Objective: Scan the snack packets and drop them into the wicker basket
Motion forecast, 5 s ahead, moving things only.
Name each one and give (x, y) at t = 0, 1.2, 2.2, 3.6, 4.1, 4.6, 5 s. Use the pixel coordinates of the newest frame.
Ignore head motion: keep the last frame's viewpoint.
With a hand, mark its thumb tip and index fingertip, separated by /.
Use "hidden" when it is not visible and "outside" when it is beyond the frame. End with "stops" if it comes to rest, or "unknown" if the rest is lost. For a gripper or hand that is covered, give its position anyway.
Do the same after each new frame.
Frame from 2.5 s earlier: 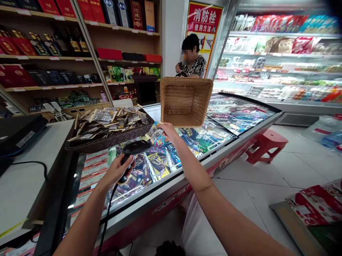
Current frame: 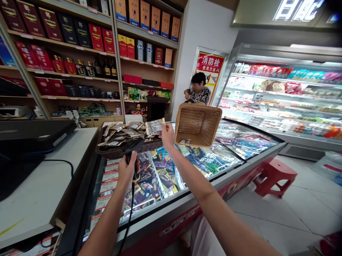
black handheld barcode scanner: (131, 149) (155, 157) (156, 157) hidden (126, 150) (152, 156) (153, 156)
gold-edged snack packet: (154, 127) (184, 140) (185, 139) hidden hidden hidden hidden
gold-edged snack packet: hidden hidden hidden (147, 132) (150, 133) (161, 137) (171, 140)
left hand: (136, 151)/(135, 158) (158, 160)/(153, 168) (160, 160)/(156, 168) unknown
right hand: (162, 124)/(161, 128) (183, 139)/(184, 143) (182, 139)/(183, 143) (139, 137)/(142, 139) (151, 134)/(154, 134) unknown

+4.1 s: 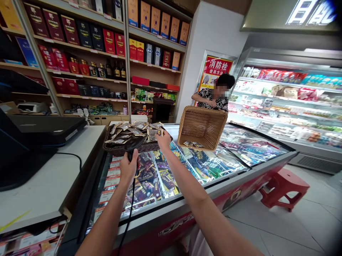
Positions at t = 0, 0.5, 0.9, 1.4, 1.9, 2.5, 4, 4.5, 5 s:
black handheld barcode scanner: (131, 148) (155, 155) (156, 155) (150, 152) (140, 147) (133, 143) (123, 145) (133, 145) (145, 148)
gold-edged snack packet: (154, 133) (165, 137) (174, 141) (193, 137) hidden hidden hidden hidden hidden
gold-edged snack packet: hidden hidden hidden hidden hidden hidden hidden (156, 132) (169, 140)
left hand: (138, 149)/(136, 156) (158, 160)/(152, 168) (160, 161)/(154, 169) (154, 158)/(149, 166) (145, 151)/(143, 159) (134, 147)/(134, 154) (126, 143)/(127, 152) (138, 146)/(134, 153) (147, 150)/(144, 157)

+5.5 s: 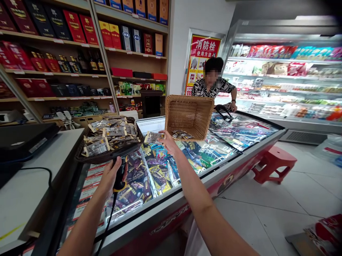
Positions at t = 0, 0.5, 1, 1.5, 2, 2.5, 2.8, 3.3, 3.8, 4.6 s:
black handheld barcode scanner: (123, 155) (136, 160) (140, 163) (139, 162) (135, 158) (129, 160) (129, 162) (130, 161) (134, 162) (139, 165)
gold-edged snack packet: (154, 138) (158, 144) (157, 146) (158, 147) (175, 137) hidden hidden hidden hidden hidden
gold-edged snack packet: hidden hidden hidden hidden hidden hidden (126, 131) (150, 124) (163, 149) (161, 151)
left hand: (126, 158)/(123, 166) (139, 165)/(134, 176) (144, 168)/(136, 177) (143, 167)/(136, 177) (139, 166)/(133, 176) (134, 164)/(128, 174) (136, 166)/(129, 175) (134, 164)/(130, 174) (138, 166)/(132, 176) (142, 172)/(134, 180)
right hand: (157, 138)/(159, 133) (158, 137)/(161, 135) (155, 142)/(158, 140) (156, 142)/(158, 140) (178, 134)/(180, 135) (159, 135)/(160, 134) (119, 136)/(128, 136) (150, 120)/(152, 123) (159, 150)/(164, 144) (157, 146)/(163, 148)

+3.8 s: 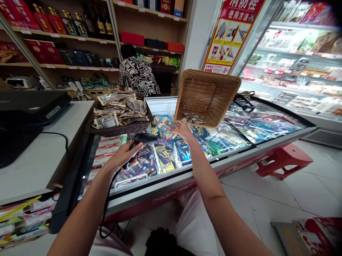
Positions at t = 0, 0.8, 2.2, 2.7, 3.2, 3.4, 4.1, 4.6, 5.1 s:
black handheld barcode scanner: (141, 139) (146, 142) (143, 140) (140, 142) (140, 143) (143, 143) (148, 142) (148, 141) (146, 144)
gold-edged snack packet: (170, 130) (169, 131) (191, 118) hidden hidden hidden hidden hidden hidden
gold-edged snack packet: hidden hidden hidden hidden (131, 109) (164, 119) (174, 131) (174, 130) (182, 124)
left hand: (145, 143)/(138, 152) (148, 150)/(140, 156) (147, 148)/(138, 155) (144, 147)/(136, 155) (145, 147)/(138, 155) (147, 149)/(138, 156) (150, 149)/(142, 157) stops
right hand: (167, 131)/(172, 125) (165, 126)/(171, 129) (198, 113)/(196, 116) (142, 115)/(144, 118) (130, 112)/(135, 112) (168, 111)/(169, 113) (177, 124)/(178, 126) (177, 124)/(177, 126) (190, 116)/(189, 118)

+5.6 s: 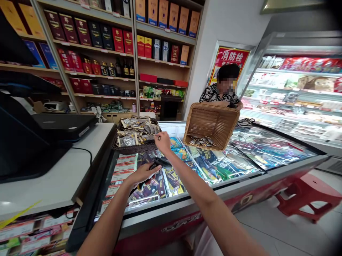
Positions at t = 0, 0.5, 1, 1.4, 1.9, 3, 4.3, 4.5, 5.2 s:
black handheld barcode scanner: (159, 162) (156, 160) (162, 158) (163, 157) (164, 157) (163, 156) (156, 159) (156, 159) (160, 154)
gold-edged snack packet: hidden (146, 130) (189, 145) (187, 147) (187, 148) (187, 147) hidden hidden hidden
gold-edged snack packet: hidden hidden hidden hidden hidden hidden hidden (149, 129) (182, 145)
left hand: (164, 168)/(155, 173) (162, 164)/(153, 171) (165, 163)/(157, 171) (167, 161)/(158, 169) (168, 163)/(158, 171) (167, 163)/(158, 170) (161, 163)/(153, 170) (161, 162)/(153, 169) (163, 157)/(156, 167)
right hand: (155, 137)/(155, 138) (145, 131)/(147, 135) (195, 142)/(192, 144) (192, 143)/(190, 145) (191, 143)/(189, 146) (191, 145)/(189, 146) (148, 143)/(146, 136) (149, 142)/(148, 137) (183, 143)/(185, 143)

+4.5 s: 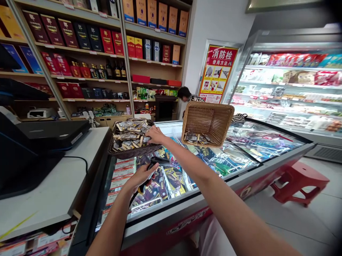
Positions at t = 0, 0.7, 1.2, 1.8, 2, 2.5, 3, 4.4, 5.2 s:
black handheld barcode scanner: (156, 161) (160, 156) (164, 160) (164, 158) (164, 157) (159, 156) (152, 155) (159, 156) (159, 155)
gold-edged snack packet: (146, 131) (181, 144) (181, 147) (178, 148) (178, 147) (191, 144) hidden hidden hidden
right hand: (147, 144)/(146, 139) (182, 142)/(184, 143) (183, 144)/(185, 144) (182, 145)/(185, 144) (182, 145)/(184, 144) (188, 143)/(191, 143) (181, 132)/(182, 131) (181, 140)/(183, 143) (180, 144)/(185, 139)

